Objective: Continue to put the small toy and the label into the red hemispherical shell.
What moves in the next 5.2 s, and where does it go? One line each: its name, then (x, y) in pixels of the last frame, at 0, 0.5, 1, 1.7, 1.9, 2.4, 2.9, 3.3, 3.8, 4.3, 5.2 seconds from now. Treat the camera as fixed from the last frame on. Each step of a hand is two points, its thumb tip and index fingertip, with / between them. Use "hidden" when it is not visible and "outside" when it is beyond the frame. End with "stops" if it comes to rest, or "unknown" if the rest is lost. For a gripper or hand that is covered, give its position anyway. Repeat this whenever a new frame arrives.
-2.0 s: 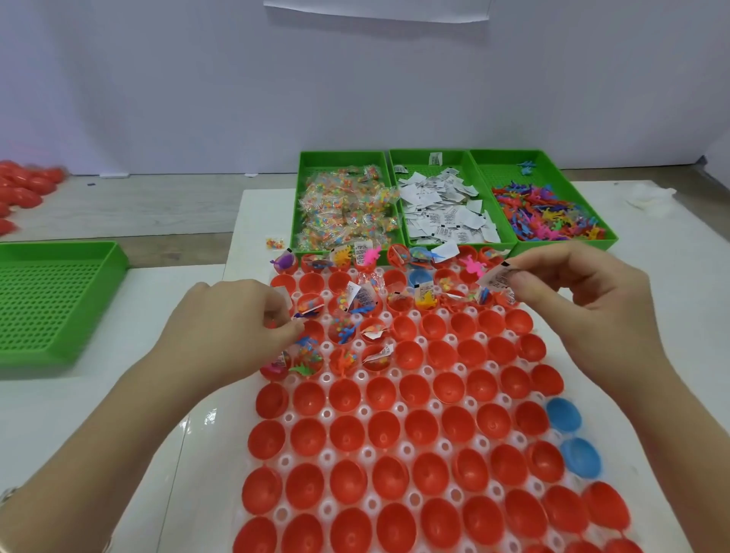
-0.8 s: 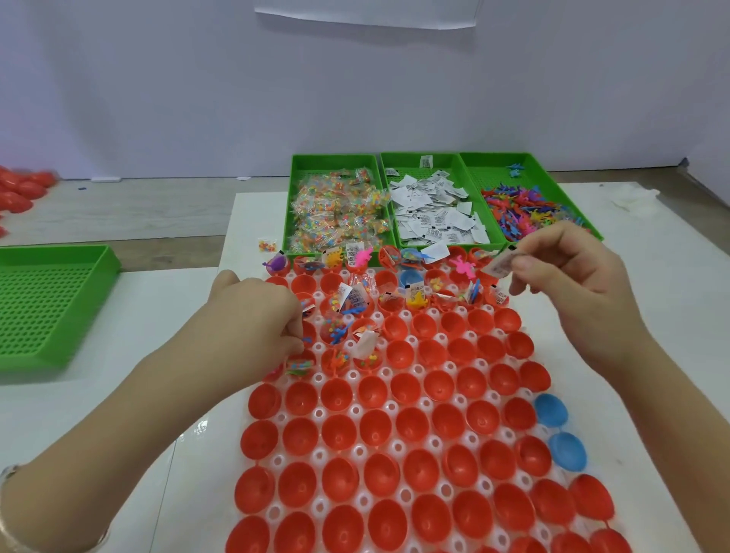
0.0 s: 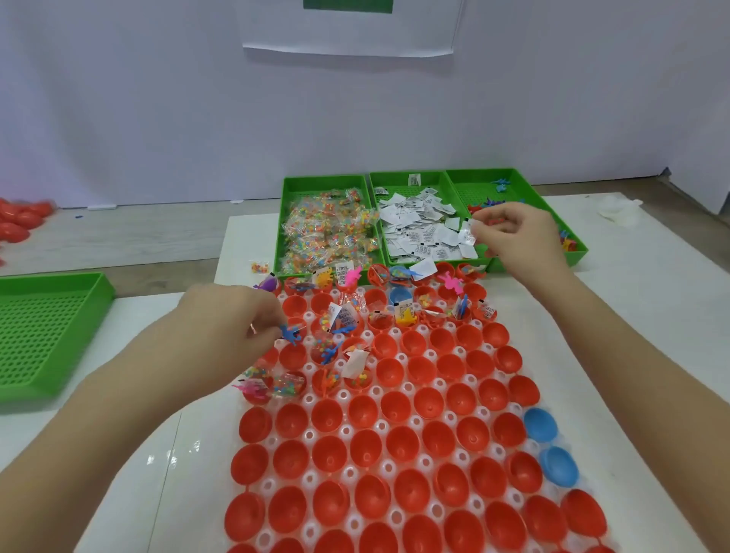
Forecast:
small blue toy: (290, 334) (345, 285) (371, 376) (360, 380) stops
white paper label: hidden hidden hidden hidden hidden hidden (349, 347) (360, 325) (393, 377) (391, 378) (387, 366)
left hand: (281, 312)/(294, 314) (340, 280)/(352, 278) (349, 355)/(350, 332) (357, 354)/(356, 321) (354, 357)/(359, 320) (325, 326)/(338, 314) (311, 325)/(317, 312) (328, 338)/(329, 325) (375, 335)/(382, 325) (374, 343)/(374, 335) (374, 304)/(374, 301)
right hand: (470, 224)/(470, 218) (342, 293)/(331, 269) (377, 366)/(357, 350) (366, 378)/(358, 374) (356, 390)/(350, 382) (384, 335)/(364, 322) (361, 343)/(363, 340) (373, 317)/(371, 317) (402, 370)/(398, 368) (392, 369)/(397, 363) (393, 327)/(384, 297)

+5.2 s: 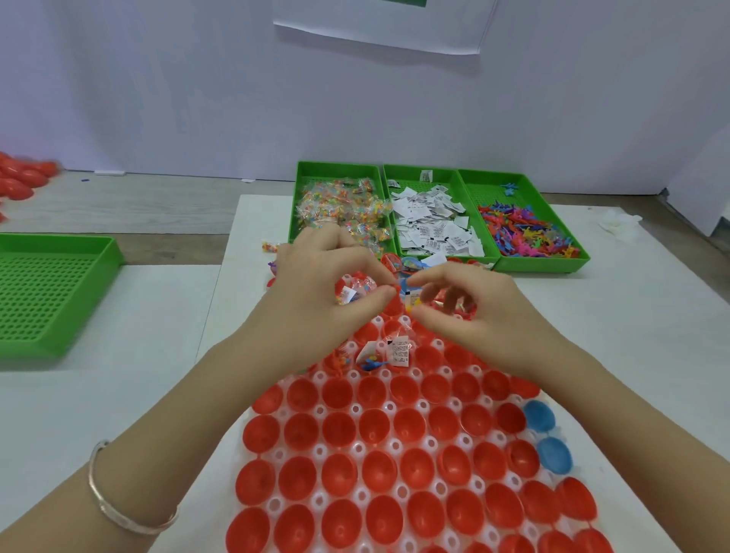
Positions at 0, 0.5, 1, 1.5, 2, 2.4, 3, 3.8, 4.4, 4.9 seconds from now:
small red toy: (395, 299) (420, 290) (410, 335) (406, 354) (399, 353) (396, 356) hidden hidden hidden hidden
clear packet of colorful beads: hidden hidden hidden hidden hidden hidden (335, 329) (336, 317) (438, 330) (426, 353)
small blue toy: (338, 333) (338, 333) (338, 333) (338, 333) (338, 333) (338, 333) (338, 333) (338, 333) (338, 333) (373, 339)
left hand: (396, 287)/(396, 285) (417, 290)/(419, 287) (411, 335)/(416, 311) (410, 339)/(397, 338) (403, 331)/(399, 330) (400, 317)/(399, 316) (324, 313)/(326, 312) (284, 309)/(289, 306) (359, 330)/(375, 314) (377, 333)/(379, 322)
right hand: (409, 312)/(403, 283) (424, 300)/(423, 283) (430, 340)/(423, 319) (424, 351)/(410, 305) (403, 352)/(397, 285) (395, 357)/(397, 346) (330, 318)/(317, 295) (340, 317)/(334, 317) (444, 338)/(430, 323) (426, 351)/(415, 350)

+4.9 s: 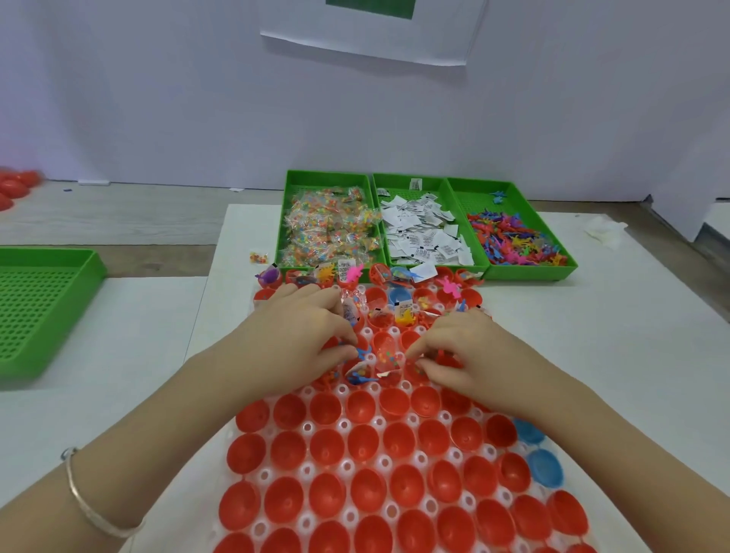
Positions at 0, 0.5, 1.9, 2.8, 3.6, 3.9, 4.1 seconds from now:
small blue toy: (360, 353) (382, 296) (415, 375) stops
white paper label: hidden hidden hidden (418, 239) (480, 226) (441, 271) (445, 316)
left hand: (366, 346)/(368, 334) (373, 297)/(374, 296) (413, 240)/(410, 245) (422, 232)/(415, 230) (493, 219)/(491, 213) (434, 273)/(451, 256) (412, 315)/(427, 271)
right hand: (415, 363)/(405, 362) (420, 308)/(415, 274) (485, 301)/(489, 270) (517, 295)/(519, 265) (510, 220)/(468, 231) (465, 286)/(460, 269) (455, 326)/(465, 320)

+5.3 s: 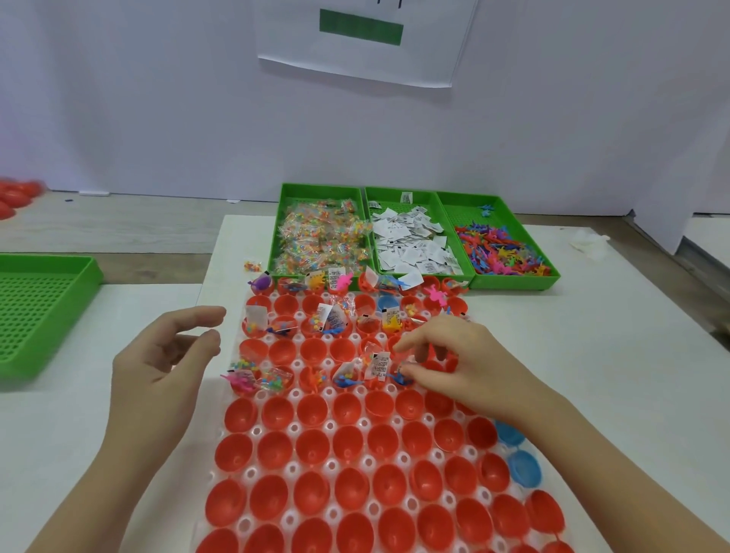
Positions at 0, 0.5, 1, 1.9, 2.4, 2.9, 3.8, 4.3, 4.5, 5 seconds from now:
small pink toy: hidden hidden (484, 257) (453, 332) (434, 374) stops
clear packet of colorful beads: hidden hidden hidden (365, 226) (440, 312) (421, 315) (439, 360) hidden hidden hidden
white paper label: hidden hidden hidden hidden hidden (442, 268) (473, 353) (442, 367) stops
left hand: (213, 334)/(224, 316) (215, 352)/(229, 332) (241, 276)/(250, 258) (361, 213)/(362, 213) (434, 317)/(447, 317) (407, 319)/(419, 315) (439, 342)/(435, 347) (433, 350)/(443, 350) (427, 338)/(435, 329) (435, 342)/(439, 338)
right hand: (404, 366)/(395, 355) (523, 247)/(518, 238) (489, 262)/(491, 262) (456, 332)/(463, 320) (434, 373)/(430, 355) (440, 267)/(443, 261) (477, 351)/(486, 347) (450, 364)/(447, 355) (445, 360)/(444, 353) (442, 366)/(431, 345)

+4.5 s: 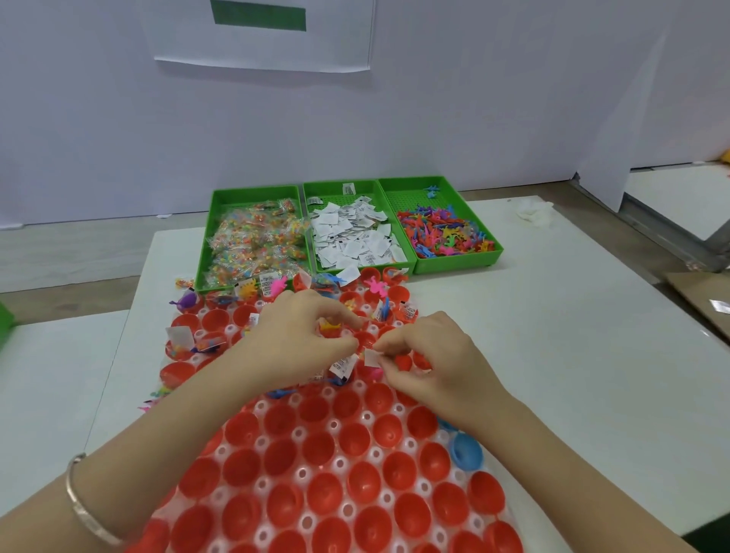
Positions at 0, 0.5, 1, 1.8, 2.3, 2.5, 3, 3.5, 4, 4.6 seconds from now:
left hand: (358, 334)/(368, 323) (369, 337)/(374, 332) (373, 345)/(370, 346) (376, 355)/(371, 347) (375, 359)/(363, 344) (377, 352)/(368, 345) (377, 347)/(369, 344) (372, 334)/(361, 317) (331, 341)/(321, 322) (196, 305)/(192, 291)
right hand: (379, 355)/(376, 348) (370, 362)/(358, 342) (376, 366)/(367, 364) (383, 343)/(381, 338) (369, 357)/(354, 329) (369, 368)/(346, 328) (375, 357)/(361, 325) (360, 350)/(344, 308) (354, 346)/(339, 320) (436, 238)/(440, 232)

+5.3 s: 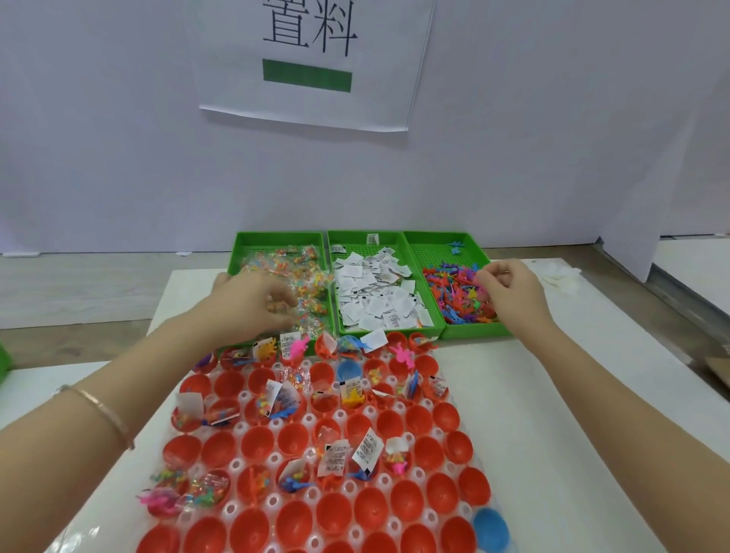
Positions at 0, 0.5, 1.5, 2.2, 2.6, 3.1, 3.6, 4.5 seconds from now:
small pink toy: (479, 280) (491, 311) hidden hidden (480, 395) (480, 400) (432, 402) (440, 439)
clear packet of colorful beads: hidden (298, 289) (313, 279) (403, 353) (399, 383) (439, 404) (424, 410) (438, 447)
white paper label: hidden hidden (405, 289) (409, 368) (392, 398) (437, 416) (421, 408) (432, 442)
left hand: (301, 316)/(298, 307) (292, 292)/(284, 293) (302, 271)/(299, 262) (411, 360)/(413, 336) (401, 387)/(401, 369) (444, 407)/(428, 389) (425, 401)/(438, 386) (340, 422)/(346, 376)
right hand: (479, 271)/(482, 273) (498, 295)/(500, 284) (399, 289)/(404, 297) (402, 378)/(425, 379) (473, 398)/(437, 353) (466, 419)/(461, 391) (435, 416)/(432, 398) (437, 445)/(441, 448)

